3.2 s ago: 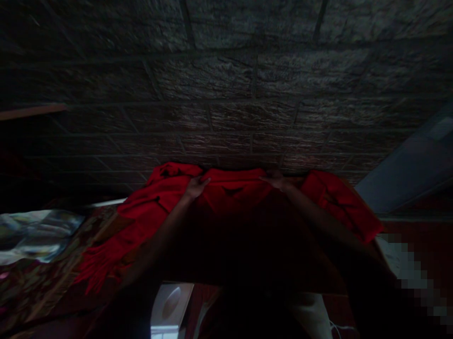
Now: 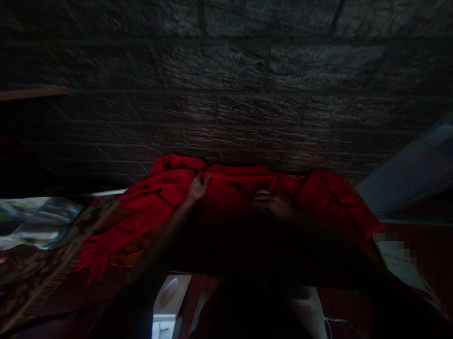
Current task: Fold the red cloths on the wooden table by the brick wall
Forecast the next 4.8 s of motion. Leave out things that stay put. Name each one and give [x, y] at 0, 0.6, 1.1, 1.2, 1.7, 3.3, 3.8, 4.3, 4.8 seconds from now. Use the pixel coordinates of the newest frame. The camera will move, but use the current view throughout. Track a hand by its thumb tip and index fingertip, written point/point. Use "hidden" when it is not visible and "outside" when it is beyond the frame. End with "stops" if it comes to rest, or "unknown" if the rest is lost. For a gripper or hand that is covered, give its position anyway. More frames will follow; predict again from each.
left hand: [209, 175]/[207, 174] [209, 175]/[207, 174] [209, 175]/[208, 175] [209, 175]/[208, 174] [209, 173]/[208, 174] [218, 172]/[215, 169] [224, 210]/[224, 204] [228, 217]/[223, 201] [228, 223]/[222, 204]
right hand: [255, 209]/[248, 210] [256, 209]/[250, 210] [243, 200]/[235, 193] [246, 201]/[238, 195] [259, 194]/[253, 187] [268, 176]/[269, 177] unknown

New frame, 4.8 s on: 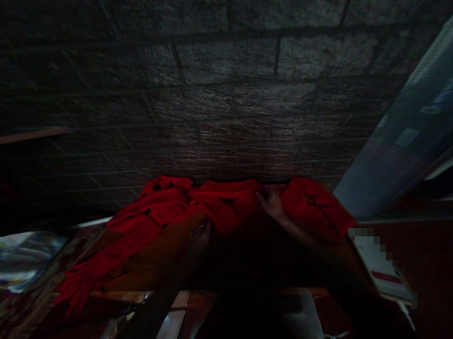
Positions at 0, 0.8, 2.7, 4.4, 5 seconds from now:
long red cloth: [316, 205] [316, 205] [316, 205] [308, 199] [308, 208]
left hand: [215, 236]/[210, 218] [214, 229]/[216, 219] [213, 249]/[221, 245] [277, 189]/[277, 186] [298, 195]/[298, 197]
right hand: [258, 193]/[260, 188] [242, 226]/[240, 225] unknown

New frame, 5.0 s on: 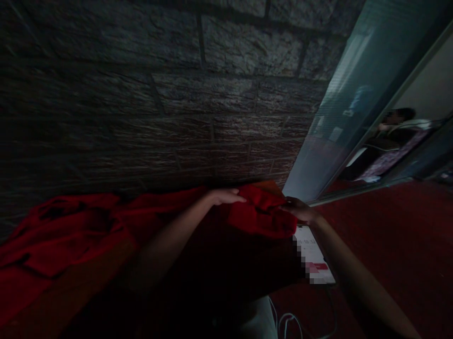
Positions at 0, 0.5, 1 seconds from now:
long red cloth: [260, 211] [238, 235] [232, 231]
left hand: [246, 202]/[248, 203] [195, 289]/[200, 268] [225, 266]/[239, 259]
right hand: [278, 206]/[275, 205] [261, 209]/[258, 204] [250, 258]/[233, 247]

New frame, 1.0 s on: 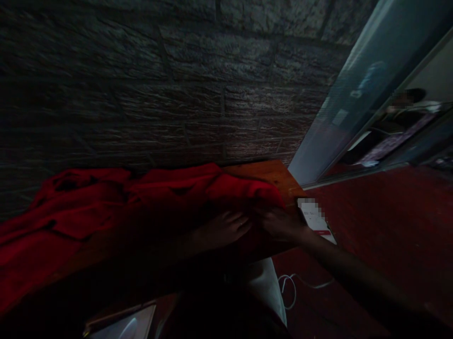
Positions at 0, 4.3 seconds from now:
long red cloth: [244, 202] [193, 193]
left hand: [239, 231]/[252, 226] [99, 218]/[95, 197]

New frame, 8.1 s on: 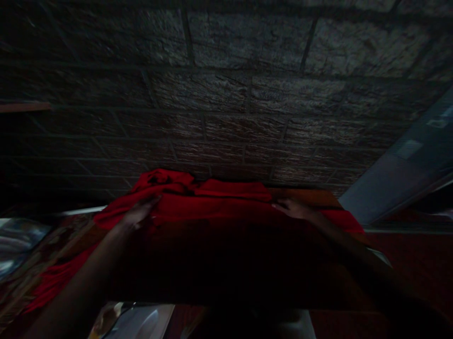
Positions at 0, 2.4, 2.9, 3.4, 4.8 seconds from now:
small folded red cloth: [234, 189] [234, 189] [234, 189] [234, 189] [234, 201]
long red cloth: [244, 208] [254, 210] [254, 212] [254, 210] [297, 206]
left hand: [163, 196]/[161, 197] [153, 214]/[154, 212] [157, 221]/[165, 201] [203, 219]/[208, 201] [205, 185]/[208, 172]
right hand: [274, 205]/[273, 206] [360, 221]/[353, 218] [361, 228]/[356, 225] [330, 226]/[320, 216] [264, 195]/[255, 183]

